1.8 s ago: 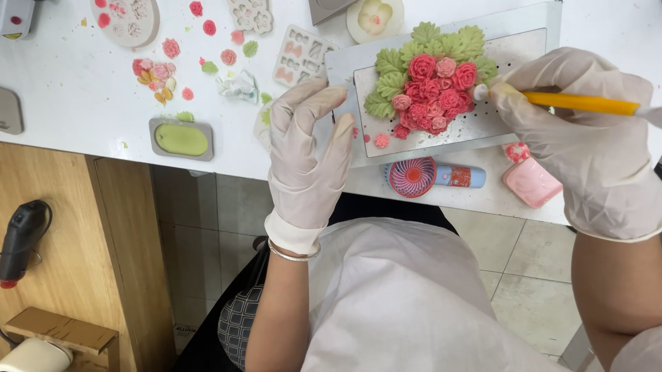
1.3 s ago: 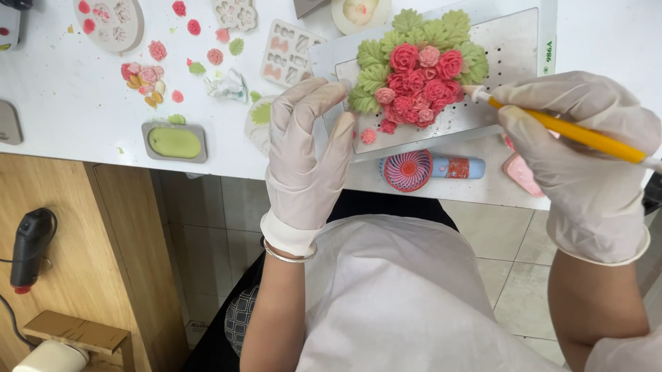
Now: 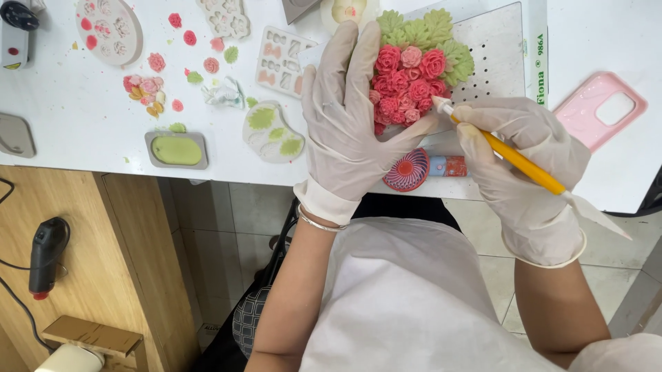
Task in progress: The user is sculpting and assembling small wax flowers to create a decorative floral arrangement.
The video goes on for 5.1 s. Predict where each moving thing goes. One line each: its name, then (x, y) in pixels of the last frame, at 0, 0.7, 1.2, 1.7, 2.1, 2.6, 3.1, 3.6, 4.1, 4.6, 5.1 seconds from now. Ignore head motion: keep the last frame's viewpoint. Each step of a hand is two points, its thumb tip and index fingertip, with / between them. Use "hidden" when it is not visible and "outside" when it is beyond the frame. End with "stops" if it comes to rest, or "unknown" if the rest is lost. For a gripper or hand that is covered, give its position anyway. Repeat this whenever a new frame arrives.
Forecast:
yellow-handled sculpting tool: (528, 167) (534, 162) (534, 163) (535, 162) (538, 161) (548, 166) (557, 168) (513, 176) (507, 167) stops
left hand: (436, 120)/(367, 28) (439, 121)/(369, 26) (437, 121)/(369, 26) (438, 121)/(372, 26) (438, 121)/(372, 23) (440, 119)/(373, 23) (448, 126)/(373, 20) (431, 112)/(398, 30) stops
right hand: (464, 123)/(465, 112) (473, 122)/(473, 113) (468, 122)/(472, 110) (469, 120)/(473, 110) (474, 120)/(475, 108) (476, 119)/(477, 108) (484, 123)/(486, 108) (459, 125)/(465, 123) (452, 121)/(458, 119) stops

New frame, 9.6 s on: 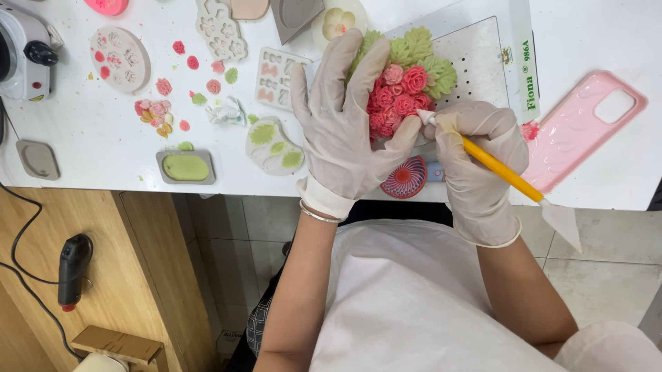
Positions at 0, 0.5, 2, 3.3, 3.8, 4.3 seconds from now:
yellow-handled sculpting tool: (499, 168) (516, 168) (502, 173) (499, 163) (497, 165) (502, 167)

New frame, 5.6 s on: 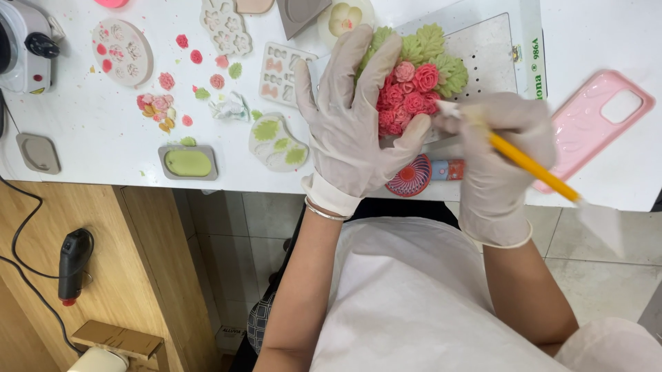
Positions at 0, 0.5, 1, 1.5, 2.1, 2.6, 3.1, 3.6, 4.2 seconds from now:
yellow-handled sculpting tool: (531, 166) (521, 165) (522, 167) (516, 166) (516, 169) (513, 170) (508, 168) (602, 175) (464, 154)
pink wax rose arrangement with green leaves: (403, 83) (403, 83) (403, 83) (403, 83) (403, 83) (403, 83) (403, 83) (403, 83) (394, 98)
left hand: (426, 121)/(387, 44) (427, 120)/(388, 47) (429, 119)/(391, 46) (429, 119)/(391, 47) (429, 118)/(391, 46) (431, 118)/(392, 44) (431, 119)/(393, 47) (341, 95)/(334, 65) (352, 84)/(355, 70)
right hand: (459, 108)/(468, 117) (461, 115)/(472, 123) (459, 113)/(468, 119) (458, 114)/(468, 123) (458, 116)/(469, 127) (458, 115)/(463, 125) (454, 115)/(461, 122) (578, 112)/(586, 94) (438, 128)/(457, 90)

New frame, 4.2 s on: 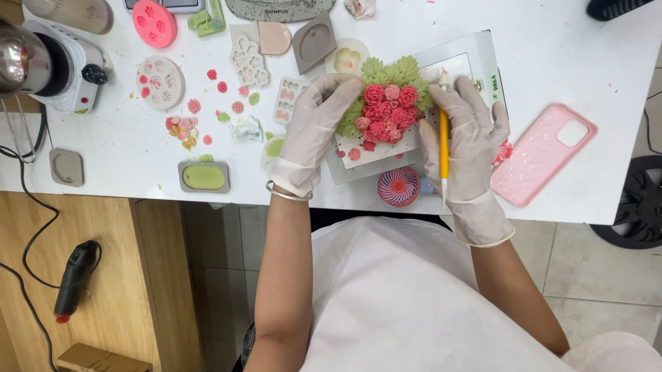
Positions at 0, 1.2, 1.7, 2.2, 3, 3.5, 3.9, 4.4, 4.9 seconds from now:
yellow-handled sculpting tool: (444, 145) (517, 163) (568, 220) (477, 199) (433, 174) (432, 170) (448, 182) (435, 182) (438, 182)
pink wax rose arrangement with green leaves: (387, 101) (378, 89) (369, 126) (331, 69) (332, 65) stops
left hand: (354, 85)/(357, 78) (367, 125)/(346, 47) (339, 183)/(311, 47) (340, 125)/(291, 23) (342, 115)/(297, 28) (341, 115)/(296, 27) (328, 107)/(293, 20) (340, 115)/(301, 29) (336, 114)/(298, 29)
right hand: (422, 125)/(436, 92) (487, 126)/(523, 101) (562, 164)/(577, 159) (417, 135)/(427, 123) (386, 115)/(384, 106) (388, 114)/(386, 107) (396, 120)/(398, 117) (386, 118)/(381, 114) (387, 117)/(387, 112)

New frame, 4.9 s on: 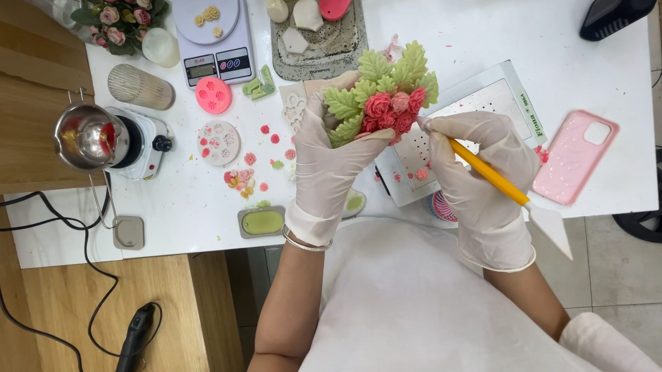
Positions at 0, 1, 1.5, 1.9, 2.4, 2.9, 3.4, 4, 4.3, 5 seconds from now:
yellow-handled sculpting tool: (491, 176) (475, 167) (564, 177) (524, 153) (531, 134) (519, 129) (599, 145) (495, 232) (495, 237) (548, 169)
pink wax rose arrangement with green leaves: (384, 97) (382, 96) (410, 110) (426, 112) stops
left hand: (396, 134)/(358, 76) (395, 133)/(357, 76) (398, 122)/(390, 88) (411, 109)/(411, 90) (399, 101)/(404, 88) (404, 95)/(386, 98) (396, 97)/(373, 98) (439, 246)/(441, 233) (432, 258)/(437, 252) (395, 196)/(381, 174)
right hand: (436, 132)/(437, 127) (429, 126)/(428, 122) (494, 156)/(504, 153) (504, 124)/(505, 108) (506, 108)/(502, 91) (493, 116)/(493, 95) (572, 120)/(548, 123) (505, 216)/(464, 214) (497, 225)/(460, 222) (521, 169)/(562, 159)

